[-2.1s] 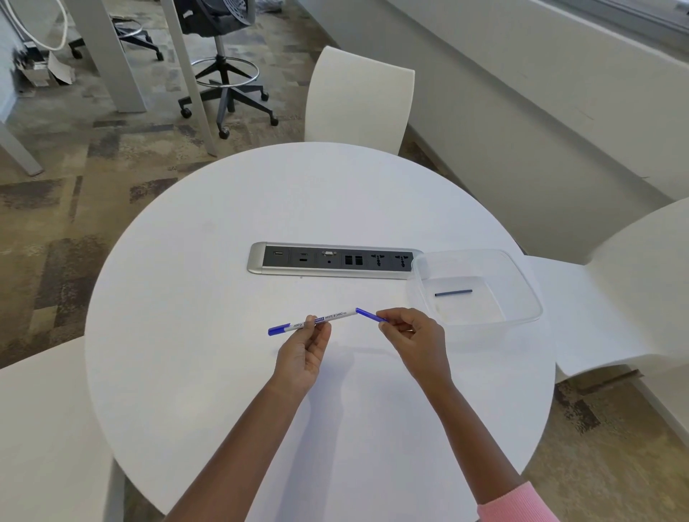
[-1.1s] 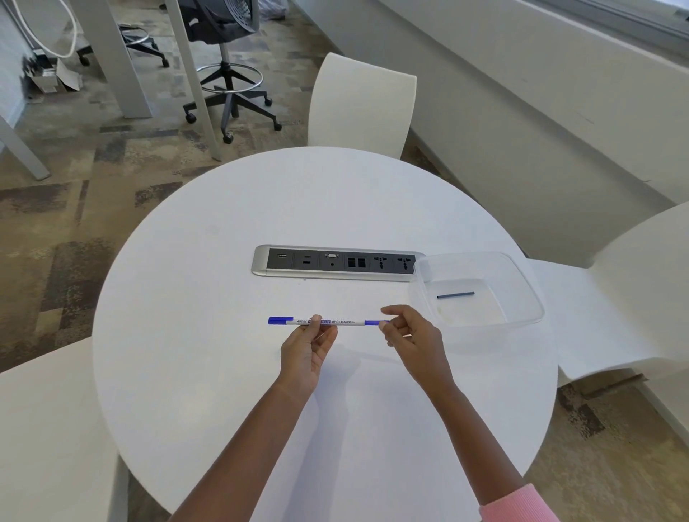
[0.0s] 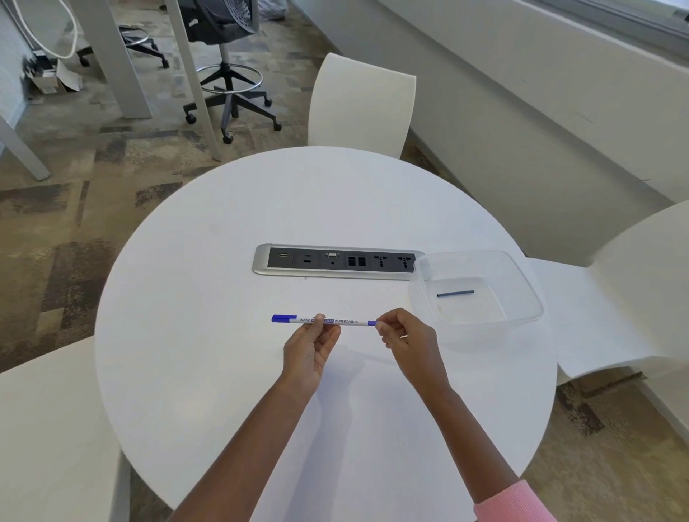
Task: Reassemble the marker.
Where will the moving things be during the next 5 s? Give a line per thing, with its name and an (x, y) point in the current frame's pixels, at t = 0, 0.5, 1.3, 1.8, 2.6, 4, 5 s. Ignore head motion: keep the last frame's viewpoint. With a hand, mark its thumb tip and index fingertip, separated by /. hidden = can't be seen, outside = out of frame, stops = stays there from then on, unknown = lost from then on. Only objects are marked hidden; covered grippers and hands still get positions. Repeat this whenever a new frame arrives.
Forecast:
small blue marker end plug: (374, 323) (376, 328) (366, 328) (360, 328) (363, 328) hidden hidden
left hand: (324, 317)/(330, 319) (326, 317)/(331, 319) (333, 317)/(339, 318) (343, 322)/(348, 322) (347, 322)/(353, 322) (352, 320)/(358, 321) (350, 322)/(356, 327)
right hand: (383, 325)/(377, 327) (384, 320)/(376, 330) (370, 325)/(363, 334) (369, 326)/(366, 328) (366, 329)/(363, 335) (370, 329)/(368, 340) (367, 335)/(367, 349)

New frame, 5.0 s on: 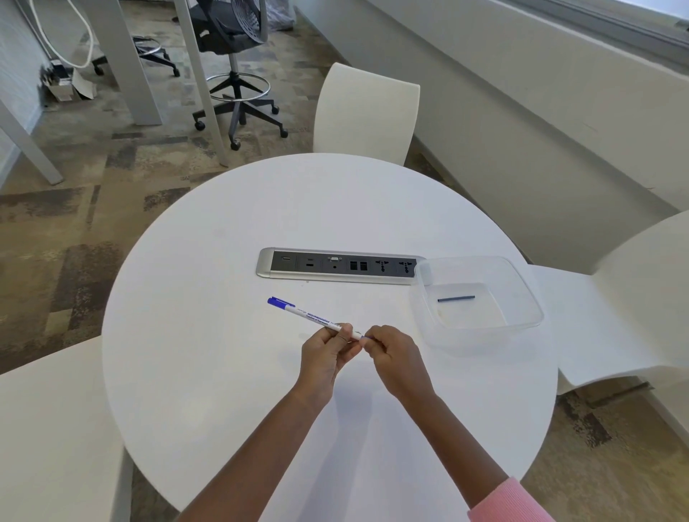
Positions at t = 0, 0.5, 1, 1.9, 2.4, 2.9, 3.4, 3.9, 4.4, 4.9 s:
right hand: (366, 337)/(366, 352) (364, 336)/(359, 357) (361, 338)/(364, 346) (367, 334)/(368, 334) (369, 337)/(367, 352) (368, 327)/(368, 333) (367, 330)/(371, 343) (375, 330)/(360, 336) (367, 328)/(368, 338) (370, 335)/(369, 349)

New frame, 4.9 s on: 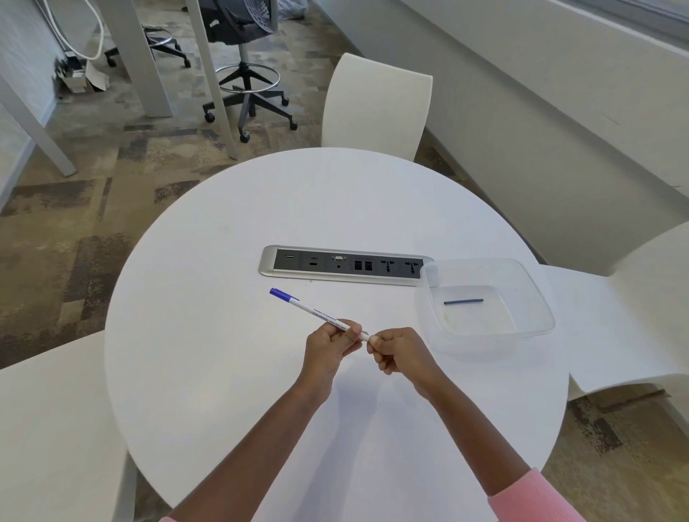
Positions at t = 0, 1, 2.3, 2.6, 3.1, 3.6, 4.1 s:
white marker with blue cap: (319, 313) (312, 319) (313, 315) (316, 316) (347, 338) (358, 336) (353, 341)
left hand: (360, 325)/(362, 330) (355, 323)/(358, 327) (358, 325)/(360, 331) (350, 322)/(357, 334) (367, 360)/(368, 369) (327, 346)/(327, 344) (309, 339)/(301, 338)
right hand: (372, 340)/(369, 355) (369, 333)/(367, 345) (366, 337)/(367, 356) (358, 336)/(360, 368) (344, 332)/(342, 336) (356, 331)/(358, 328) (352, 338)/(356, 332)

